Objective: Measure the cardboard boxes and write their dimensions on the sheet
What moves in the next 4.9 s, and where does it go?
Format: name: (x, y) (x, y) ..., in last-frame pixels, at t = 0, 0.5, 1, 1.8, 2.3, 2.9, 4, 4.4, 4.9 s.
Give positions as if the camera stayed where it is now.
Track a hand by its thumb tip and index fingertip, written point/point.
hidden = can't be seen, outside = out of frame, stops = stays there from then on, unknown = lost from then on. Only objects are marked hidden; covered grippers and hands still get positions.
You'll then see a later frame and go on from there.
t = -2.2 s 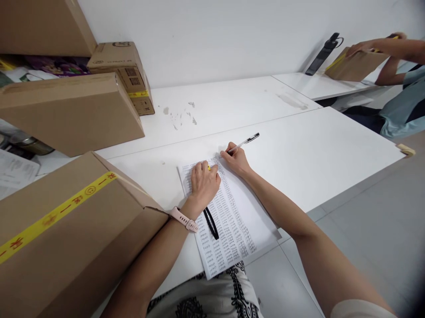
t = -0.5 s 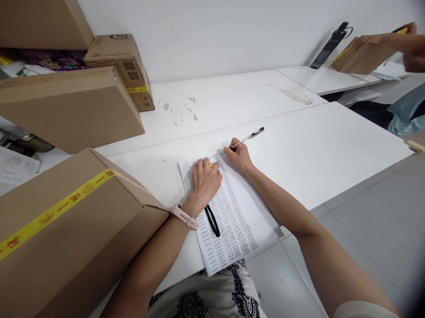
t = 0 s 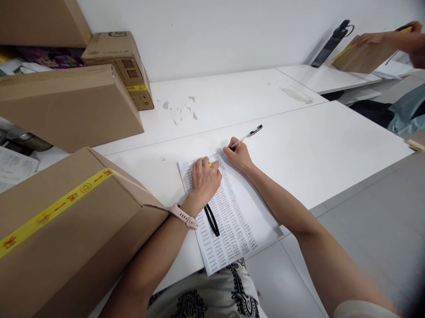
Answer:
black and clear pen: (245, 137) (245, 137) (245, 137) (246, 137) (245, 138) (247, 137) (247, 137) (246, 137) (229, 162)
right hand: (225, 149)/(231, 151) (225, 149)/(231, 150) (225, 149)/(231, 150) (225, 149)/(231, 150) (226, 149)/(232, 150) (226, 148)/(232, 150) (227, 148)/(233, 149) (227, 149)/(233, 150) (230, 148)/(221, 146)

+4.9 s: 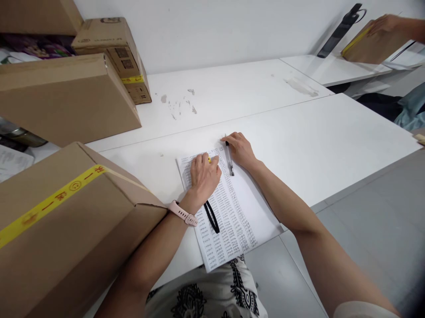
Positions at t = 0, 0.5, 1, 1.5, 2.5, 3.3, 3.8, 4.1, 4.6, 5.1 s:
black and clear pen: (229, 157) (214, 176) stops
yellow tape measure: (209, 161) (232, 231) outside outside hidden hidden outside outside outside outside
cardboard box with yellow tape: (66, 230) (66, 230) (66, 230) (66, 230) (114, 214) (136, 218) (120, 242) (83, 284) hidden hidden
left hand: (215, 165)/(217, 156) (241, 228)/(237, 196) outside outside unknown
right hand: (230, 143)/(221, 141) (226, 144)/(221, 135) outside (176, 225)/(186, 221) (122, 222)/(148, 217) (163, 173)/(181, 184) (159, 176)/(169, 177) stops

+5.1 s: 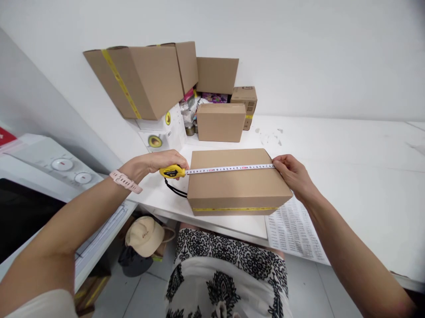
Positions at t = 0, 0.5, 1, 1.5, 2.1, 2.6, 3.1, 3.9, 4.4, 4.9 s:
yellow tape measure: (173, 172) (173, 179) (182, 247) (263, 262) (272, 264) (261, 243) (244, 239) (166, 189) (208, 213) (216, 193)
cardboard box with yellow tape: (236, 181) (236, 181) (236, 181) (236, 181) (236, 181) (236, 181) (236, 181) (237, 177) (226, 167) (226, 167)
left hand: (188, 168)/(187, 175) (190, 175)/(188, 182) (209, 232)/(213, 226) (271, 242)/(252, 213) (290, 253)/(249, 203) (277, 226)/(254, 198) (252, 224)/(246, 211) (170, 183)/(165, 172) (221, 194)/(222, 198) (222, 172)/(226, 178)
right hand: (273, 160)/(273, 164) (273, 159)/(272, 163) (276, 138)/(275, 146) (229, 144)/(235, 147) (246, 142)/(241, 149) (229, 146)/(235, 147) unknown

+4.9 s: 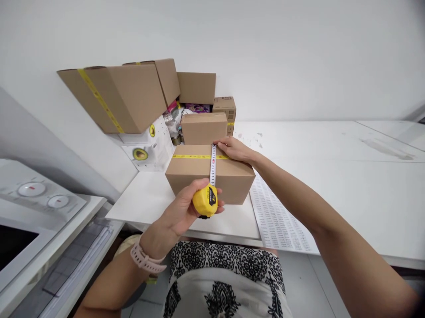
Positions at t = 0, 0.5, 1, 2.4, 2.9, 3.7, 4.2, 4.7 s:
black and clear pen: (281, 181) (281, 181) (281, 181) (281, 181) (281, 181) (279, 179) (314, 164) (307, 167)
yellow tape measure: (206, 201) (213, 213) (211, 214) (246, 172) (253, 177) (245, 177) stops
left hand: (208, 180)/(212, 185) (215, 191)/(217, 196) (215, 192)/(215, 196) (258, 180)/(256, 163) (267, 182)/(265, 168) (280, 192)/(276, 181) (281, 193)/(281, 182) (284, 192)/(281, 181)
right hand: (218, 143)/(211, 146) (209, 146)/(213, 150) (212, 142)/(214, 150) unknown

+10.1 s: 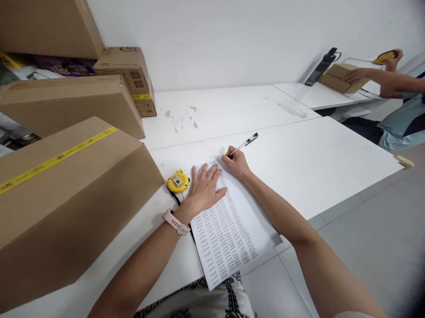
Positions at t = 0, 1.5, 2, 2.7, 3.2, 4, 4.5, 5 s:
black and clear pen: (242, 146) (242, 146) (242, 156) (226, 169) stops
yellow tape measure: (177, 182) (177, 182) (177, 182) (184, 182) (183, 282) outside outside outside
cardboard box with yellow tape: (72, 204) (72, 204) (72, 204) (72, 204) (72, 204) (72, 204) (62, 215) (125, 244)
right hand: (224, 157)/(228, 159) (224, 156)/(230, 158) (227, 152)/(228, 153) (237, 150)/(234, 146) (194, 284)/(190, 260) (173, 155)/(179, 160) (134, 158)/(156, 166) (162, 171)/(180, 181)

